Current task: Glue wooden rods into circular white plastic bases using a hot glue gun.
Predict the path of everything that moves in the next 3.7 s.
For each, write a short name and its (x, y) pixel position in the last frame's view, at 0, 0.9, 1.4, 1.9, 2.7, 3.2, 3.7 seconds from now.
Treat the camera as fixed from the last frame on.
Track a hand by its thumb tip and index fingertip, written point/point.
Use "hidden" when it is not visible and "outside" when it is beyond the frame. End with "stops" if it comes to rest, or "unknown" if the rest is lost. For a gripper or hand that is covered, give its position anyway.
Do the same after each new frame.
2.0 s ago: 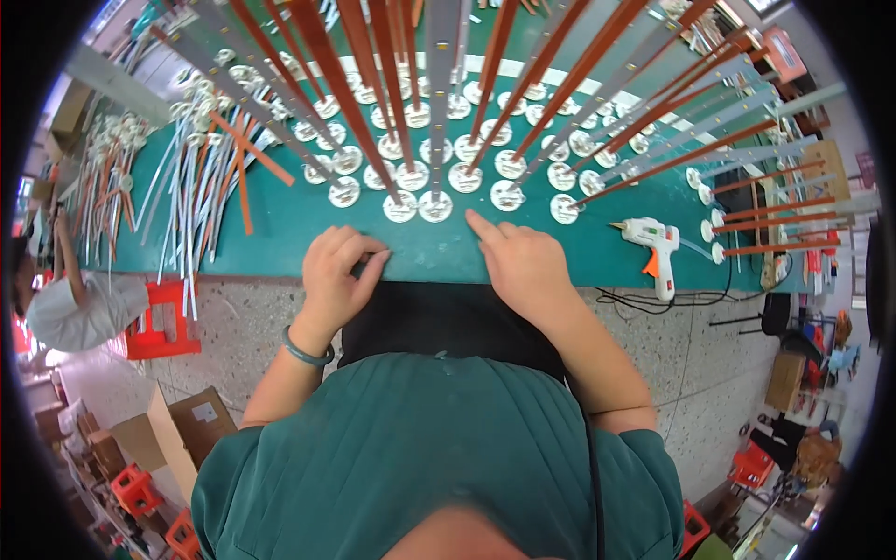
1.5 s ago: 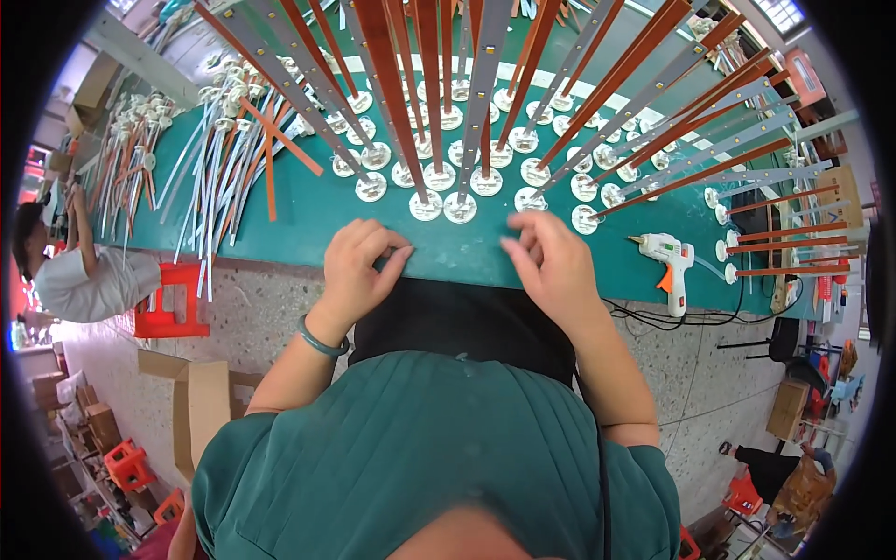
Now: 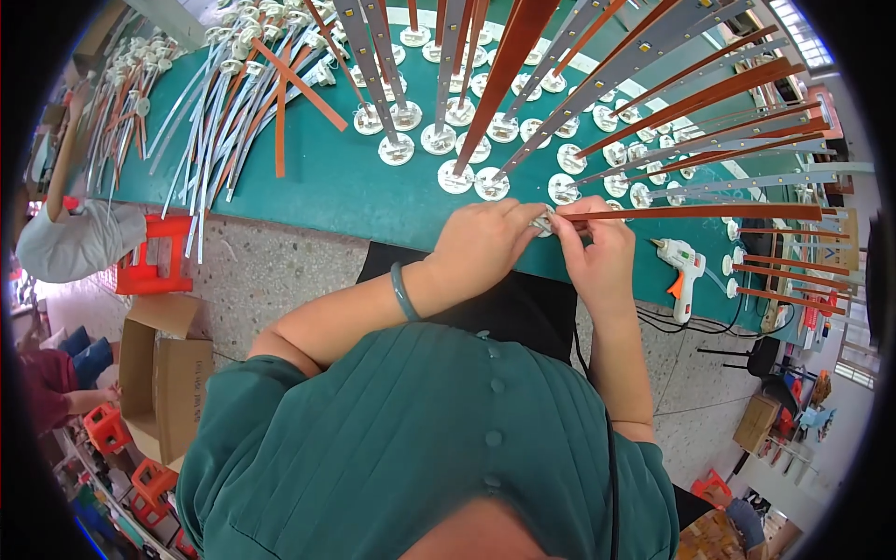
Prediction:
brown and grey rod on white base: (675, 213) (675, 143) (641, 101) (606, 81) (806, 259) hidden hidden
left hand: (533, 233)/(541, 209) (521, 239)/(529, 204) (515, 243)/(521, 220) (509, 244)/(518, 220) (488, 222)/(495, 205) (482, 224)/(497, 214) (467, 236)/(484, 228)
right hand: (559, 214)/(560, 212) (553, 188)/(558, 181) (541, 154)/(548, 149) (545, 184)/(561, 164) outside/(720, 522) (800, 322)/(796, 317) (758, 255)/(774, 265)

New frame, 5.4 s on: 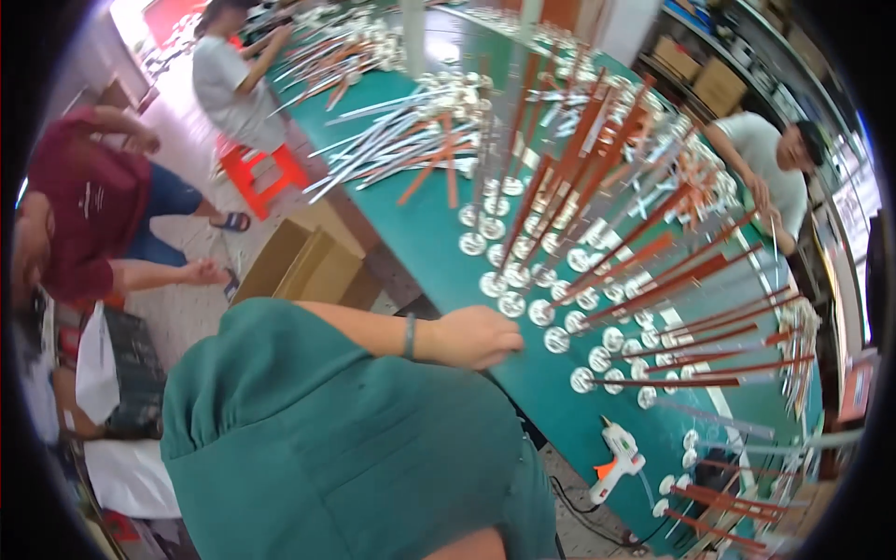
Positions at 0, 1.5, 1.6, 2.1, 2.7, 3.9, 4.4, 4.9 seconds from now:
brown and grey rod on white base: hidden (404, 105) (404, 105) (402, 97) (364, 124) (448, 276) (487, 275) (497, 226)
left hand: (496, 356)/(512, 348) (410, 115)/(411, 110) (399, 109)/(397, 109) (391, 106)/(391, 108) (323, 135)/(330, 119) (488, 332)/(497, 339) (493, 318)/(501, 323) (493, 314)/(500, 320)
right hand: (699, 544)/(710, 538) (521, 453)/(538, 440) (517, 451)/(531, 437) (505, 441)/(515, 427) (481, 408)/(492, 390) (548, 429)/(576, 416) (630, 535)/(644, 529) outside

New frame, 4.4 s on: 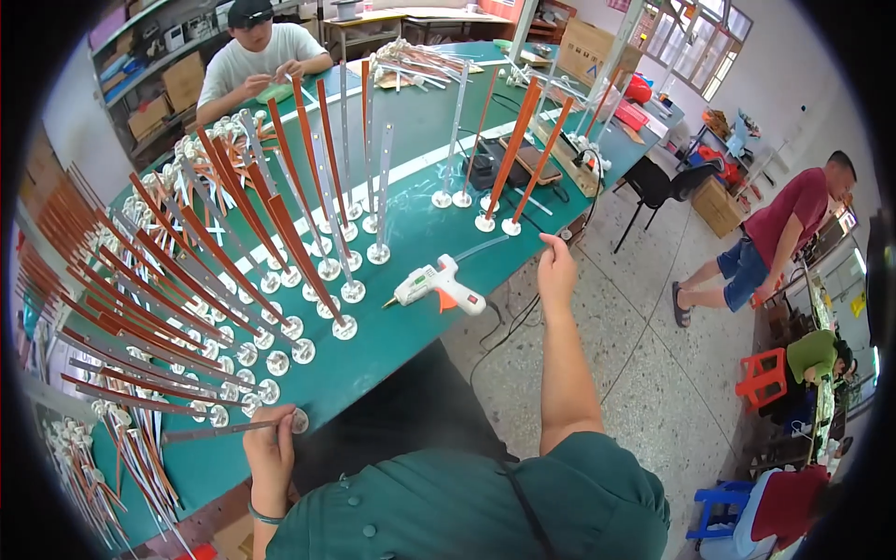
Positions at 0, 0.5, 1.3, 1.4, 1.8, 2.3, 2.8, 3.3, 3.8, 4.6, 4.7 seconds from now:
white hot glue gun: (438, 284) (438, 284) (438, 284) (438, 284) (438, 284) (447, 275) (356, 387) (342, 394) (347, 384) (343, 389) (341, 390)
brown and grey rod on white base: (231, 430) (190, 414) (196, 411) (194, 418) (223, 426) (206, 387) (243, 388) (223, 385) (213, 388) (181, 399) (184, 399)
translucent glue stick: hidden hidden (595, 120) (598, 110) (525, 213) hidden hidden hidden hidden hidden hidden
left hand: (285, 418)/(290, 411) (283, 417)/(288, 410) (283, 416)/(288, 410) (283, 416)/(288, 410) (287, 422)/(284, 415) (287, 412)/(281, 408) (289, 415)/(287, 409) (292, 415)/(286, 411) (287, 414)/(287, 412) (277, 418)/(272, 392) (278, 420)/(273, 395)
right hand: (546, 252)/(541, 238) (601, 180)/(597, 159) (598, 127)/(587, 106) (606, 115)/(602, 96) (531, 229)/(529, 224) (460, 323)/(458, 304) (379, 408)/(365, 398) (361, 409)/(356, 408) stops

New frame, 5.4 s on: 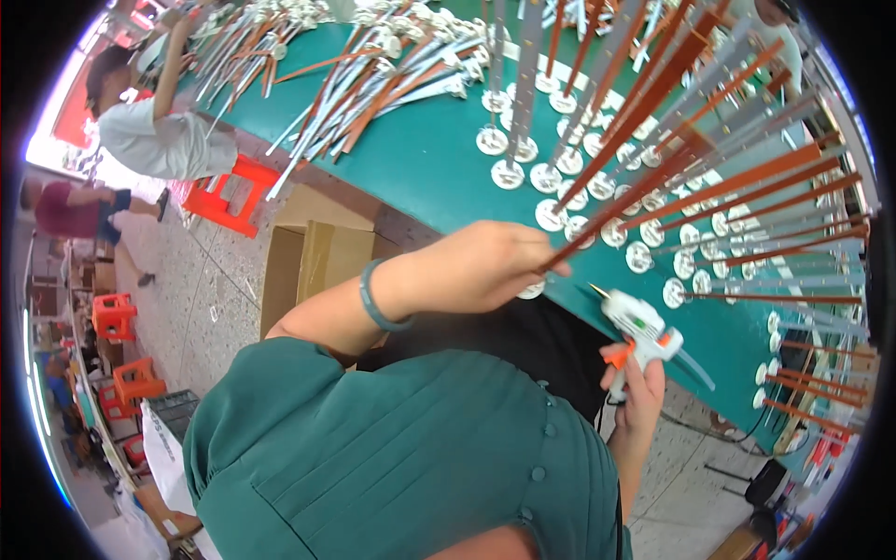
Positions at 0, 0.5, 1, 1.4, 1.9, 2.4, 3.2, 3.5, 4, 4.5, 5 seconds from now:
white hot glue gun: (640, 330) (663, 329) (668, 330) (669, 331) (670, 330) (666, 332) (598, 304) (586, 293) (600, 302) (598, 300) (583, 289)
brown and grey rod on white base: (616, 210) (446, 36) (469, 76) stops
brown and grey rod on white base: hidden hidden hidden (341, 96) (294, 46) (199, 165) (565, 128) (587, 128) (413, 124) (489, 127) (545, 128)
left hand: (535, 270)/(559, 265) (471, 99)/(471, 93) (437, 100)/(425, 58) (397, 72)/(387, 39) (316, 25)/(318, 15) (235, 87)/(239, 62) (517, 231)/(517, 226) (517, 231)/(517, 226) (485, 216)/(501, 210) (493, 216)/(509, 210) (501, 230)/(511, 221)
right hand: (630, 356)/(625, 336) (649, 354)/(647, 328) (654, 354)/(652, 330) (654, 355)/(653, 330) (654, 354)/(653, 327) (649, 359)/(649, 328) (585, 330)/(580, 308) (575, 319)/(569, 302) (587, 329)/(586, 300) (585, 326)/(584, 299) (572, 315)/(571, 293)

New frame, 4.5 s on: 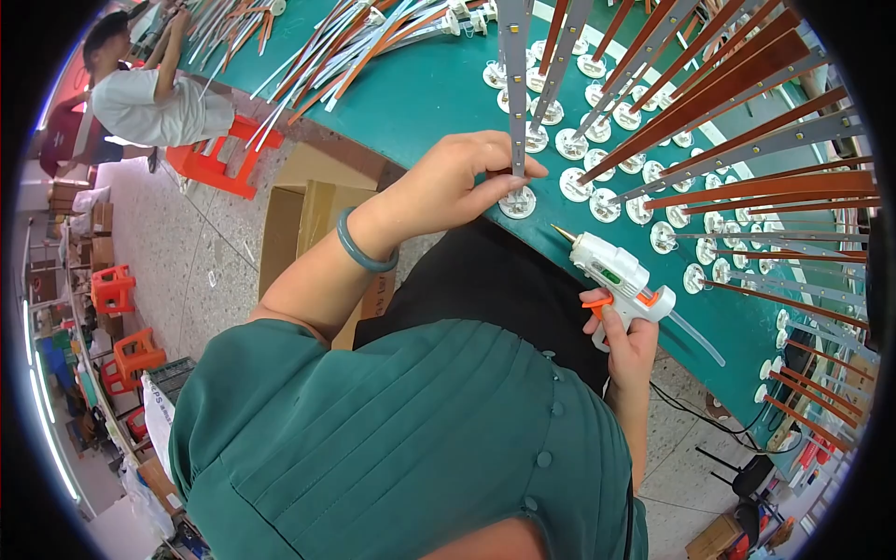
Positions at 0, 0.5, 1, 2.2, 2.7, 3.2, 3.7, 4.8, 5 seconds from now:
white hot glue gun: (620, 280) (606, 267) (590, 258) (621, 274) (604, 268) (594, 256) (627, 270) (655, 280) (658, 282)
brown and grey rod on white base: (517, 84) (578, 90) (619, 82) (470, 84) (624, 106) (624, 92) (515, 72) outside outside
left hand: (516, 182)/(535, 177) (525, 199)/(537, 189) (525, 203)/(536, 196) (522, 192)/(530, 185) (543, 206)/(535, 190) (544, 204)/(532, 187) (508, 178)/(507, 164) (424, 54)/outside (397, 50)/outside
right hand: (605, 306)/(604, 276) (593, 294)/(592, 270) (580, 284)/(576, 270) (606, 301)/(602, 278) (589, 296)/(592, 268) (579, 282)/(579, 273) (612, 297)/(605, 279) (639, 308)/(637, 278) (639, 306)/(637, 280)

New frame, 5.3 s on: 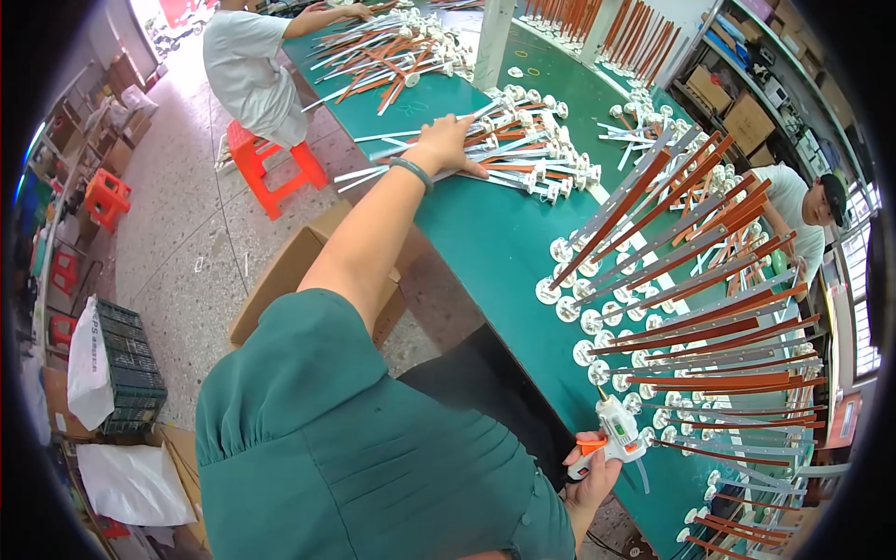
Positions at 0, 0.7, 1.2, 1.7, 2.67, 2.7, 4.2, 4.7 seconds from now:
white hot glue gun: (619, 431) (618, 434) (611, 433) (592, 429) (584, 424) (584, 425) (600, 430) (613, 438)
brown and grey rod on white base: (455, 143) (423, 111) (480, 180) (658, 345) (664, 330) (662, 330) (623, 288) (584, 186)
left hand: (481, 178)/(469, 115) (437, 85)/(451, 67) (514, 269)/(520, 262) (572, 373)/(576, 365) (573, 370)/(577, 365) (571, 370)/(576, 365) (547, 362)/(557, 360) (549, 239)/(550, 233)
right hand: (598, 447)/(601, 426) (599, 451)/(602, 430) (592, 453)/(596, 428) (574, 446)/(582, 427) (567, 439)/(567, 433) (568, 440)/(568, 434) (586, 447)/(579, 434) (598, 453)/(595, 434)

